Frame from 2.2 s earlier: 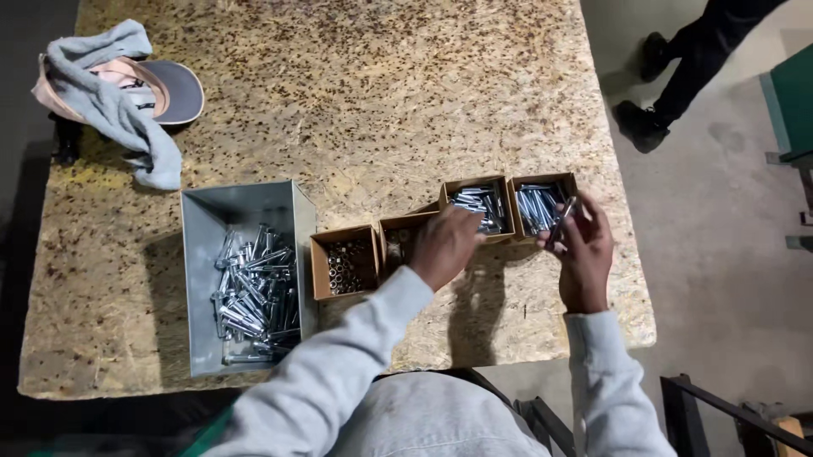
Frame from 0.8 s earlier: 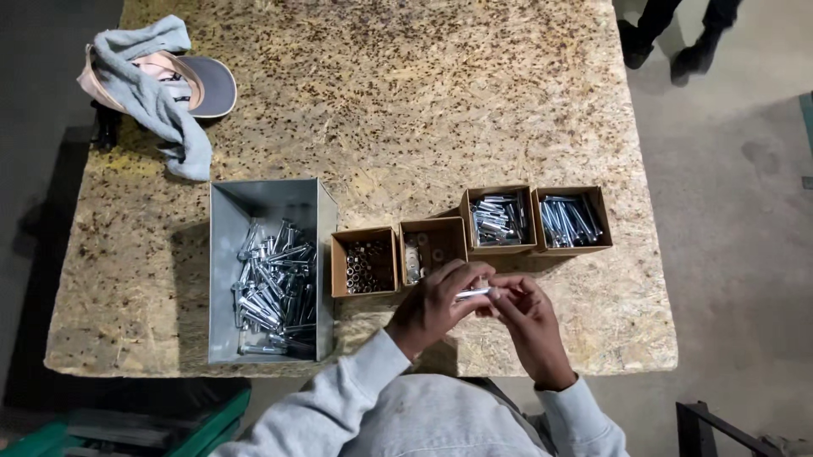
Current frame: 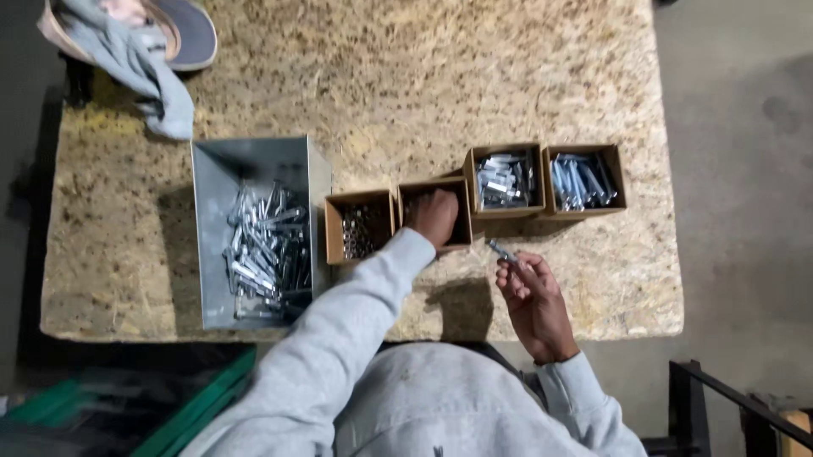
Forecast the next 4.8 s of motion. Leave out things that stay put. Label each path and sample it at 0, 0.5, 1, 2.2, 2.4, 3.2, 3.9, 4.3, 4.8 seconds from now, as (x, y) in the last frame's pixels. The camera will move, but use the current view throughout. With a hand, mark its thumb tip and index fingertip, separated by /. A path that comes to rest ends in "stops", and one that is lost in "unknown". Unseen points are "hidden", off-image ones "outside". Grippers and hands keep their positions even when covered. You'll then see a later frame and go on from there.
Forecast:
long silver bolt: (503, 253) (500, 256) (471, 273) (456, 300) (458, 306) (460, 309) (453, 314) stops
left hand: (446, 216)/(447, 211) (461, 227)/(463, 222) (456, 259)/(454, 251) (438, 301)/(440, 286) (394, 252)/(398, 237) (393, 221)/(392, 221) (435, 311)/(439, 305) (429, 310)/(436, 307) (431, 320)/(431, 313)
right hand: (521, 263)/(517, 256) (516, 266)/(511, 255) (487, 281)/(483, 269) (472, 308)/(461, 299) (468, 310)/(457, 301) (471, 315)/(459, 304) (463, 320)/(454, 309) stops

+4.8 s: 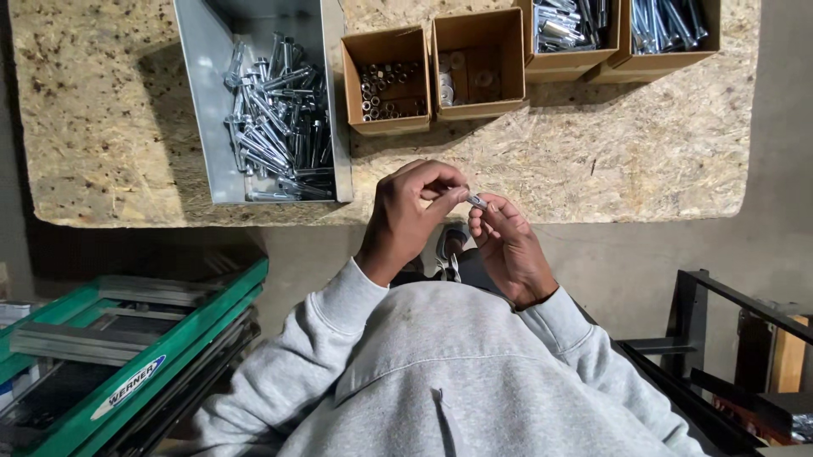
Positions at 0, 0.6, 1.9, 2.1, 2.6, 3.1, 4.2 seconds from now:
long silver bolt: (476, 202) (478, 200) (489, 207) (489, 202) (500, 184) (428, 146) hidden
left hand: (467, 191)/(467, 183) (470, 190)/(472, 183) (479, 189)/(479, 171) (482, 188)/(490, 172) (493, 175)/(501, 167) (424, 123)/(426, 103) (545, 48)/(552, 40)
right hand: (490, 206)/(480, 196) (491, 205)/(479, 197) (499, 193)/(484, 222) (503, 190)/(488, 220) (509, 169)/(503, 212) (456, 136)/(449, 181) (627, 57)/(642, 34)

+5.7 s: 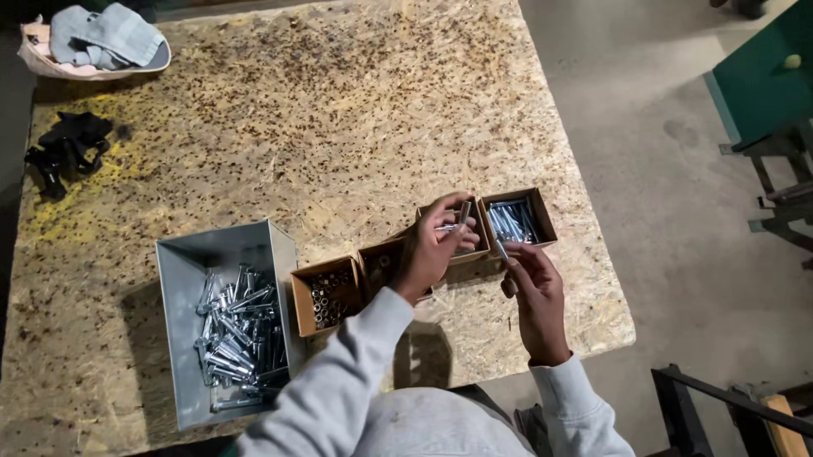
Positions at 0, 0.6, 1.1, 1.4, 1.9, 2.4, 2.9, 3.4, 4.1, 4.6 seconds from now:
long silver bolt: (503, 254) (444, 272) (475, 310) (479, 314) (474, 321) (467, 322) (459, 322) (432, 329) (423, 328) (433, 326)
left hand: (461, 226)/(461, 195) (421, 249)/(407, 233) (406, 268)/(407, 254) (402, 270)/(413, 281) (405, 271)/(411, 267) (402, 266)/(412, 271) (415, 261)/(418, 263) (420, 306)/(435, 290) (366, 313)/(385, 275) (350, 281)/(358, 282)
right hand: (508, 259)/(504, 243) (453, 287)/(451, 274) (479, 301)/(479, 306) (486, 309)/(487, 317) (477, 312)/(479, 312) (470, 314)/(472, 316) (462, 316)/(463, 319) (431, 315)/(434, 318) (426, 327)/(429, 322) (438, 326)/(438, 323)

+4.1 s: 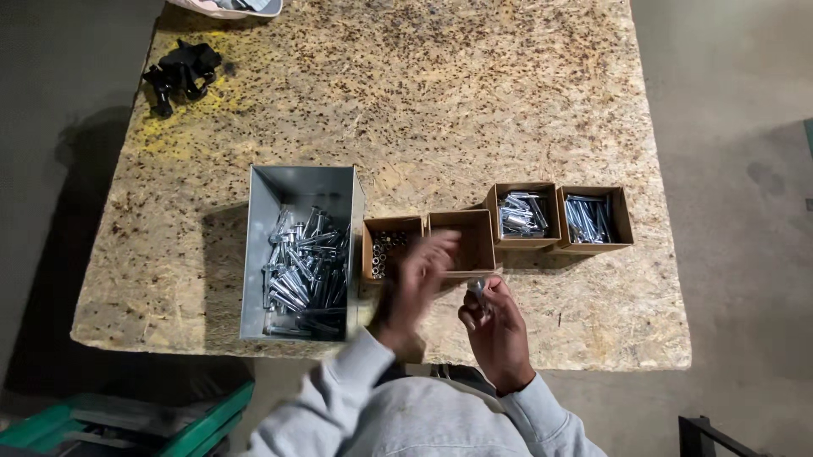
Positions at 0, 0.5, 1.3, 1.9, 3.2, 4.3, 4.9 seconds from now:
long silver bolt: (480, 296) (490, 297) (469, 297) (444, 298) (389, 301) (349, 303) hidden
left hand: (439, 261)/(456, 236) (403, 247)/(410, 250) (454, 294)/(451, 287) (434, 295)/(435, 289) (352, 302)/(376, 285) (331, 302)/(335, 298) (326, 246)/(331, 240)
right hand: (484, 295)/(488, 291) (495, 297)/(495, 295) (476, 293)/(478, 292) (448, 297)/(451, 296) (398, 307)/(397, 300) (364, 291)/(356, 302) (520, 253)/(525, 244)

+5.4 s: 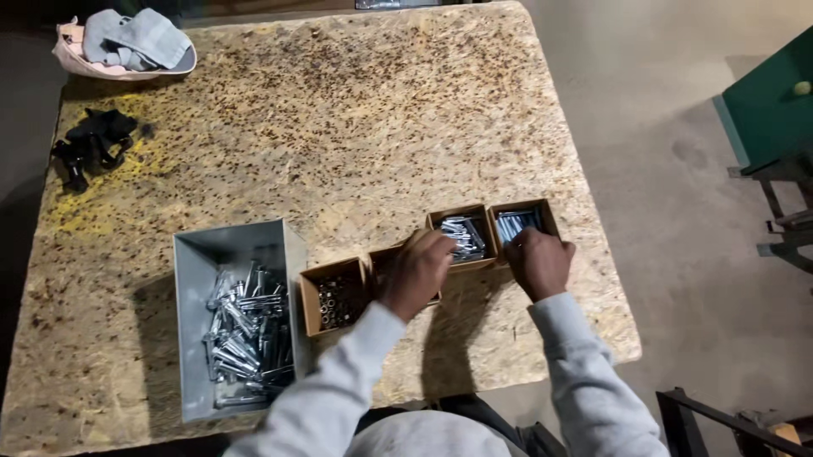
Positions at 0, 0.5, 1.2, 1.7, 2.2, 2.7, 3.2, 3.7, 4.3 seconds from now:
long silver bolt: hidden (521, 246) (483, 267) (479, 294) (477, 300) (457, 306) (459, 309) (469, 315) (445, 320)
left hand: (449, 259)/(456, 252) (452, 252)/(454, 245) (447, 276)/(451, 267) (405, 285)/(412, 289) (405, 274)/(412, 269) (447, 295)/(445, 289) (402, 275)/(405, 276) (359, 267)/(358, 273) (346, 288)/(355, 290)
right hand: (508, 248)/(516, 248) (547, 250)/(538, 240) (513, 267)/(503, 257) (498, 290)/(480, 291) (497, 300)/(478, 298) (472, 303)/(455, 305) (466, 310)/(464, 318) (477, 315)/(477, 326) (456, 315)/(455, 327)

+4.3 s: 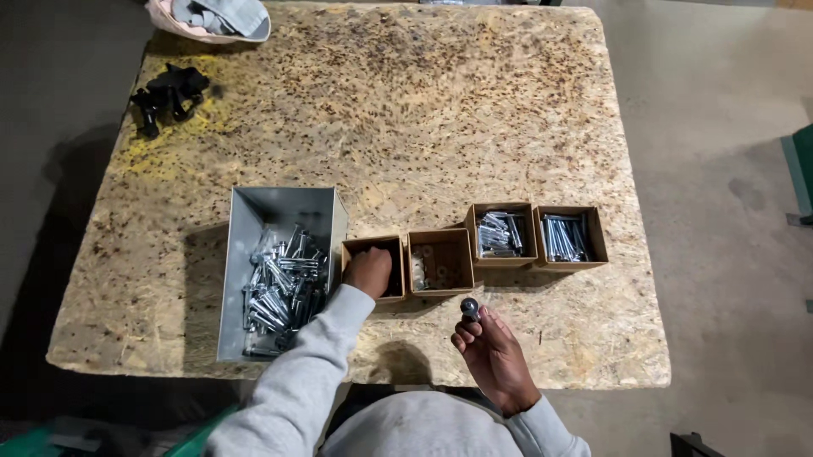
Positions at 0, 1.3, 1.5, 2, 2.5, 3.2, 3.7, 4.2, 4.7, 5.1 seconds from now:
long silver bolt: (471, 312) (438, 312) (437, 310) (432, 307) (431, 312) (424, 317) (423, 313) (411, 317) (392, 326) (352, 327)
left hand: (373, 270)/(381, 273) (428, 311)/(420, 311) (425, 311)/(417, 311) (417, 308)/(417, 300) (421, 315)/(426, 305) (426, 316)/(427, 303) (402, 310)/(419, 303) (389, 317)/(418, 307) (379, 328)/(379, 325) (344, 319)/(351, 300)
right hand: (483, 310)/(480, 321) (452, 314)/(436, 312) (450, 313)/(434, 310) (447, 310)/(430, 308) (442, 312)/(428, 311) (432, 317)/(430, 320) (431, 315)/(423, 315) (424, 314)/(413, 315) (409, 321)/(396, 328) (375, 327)/(353, 337)

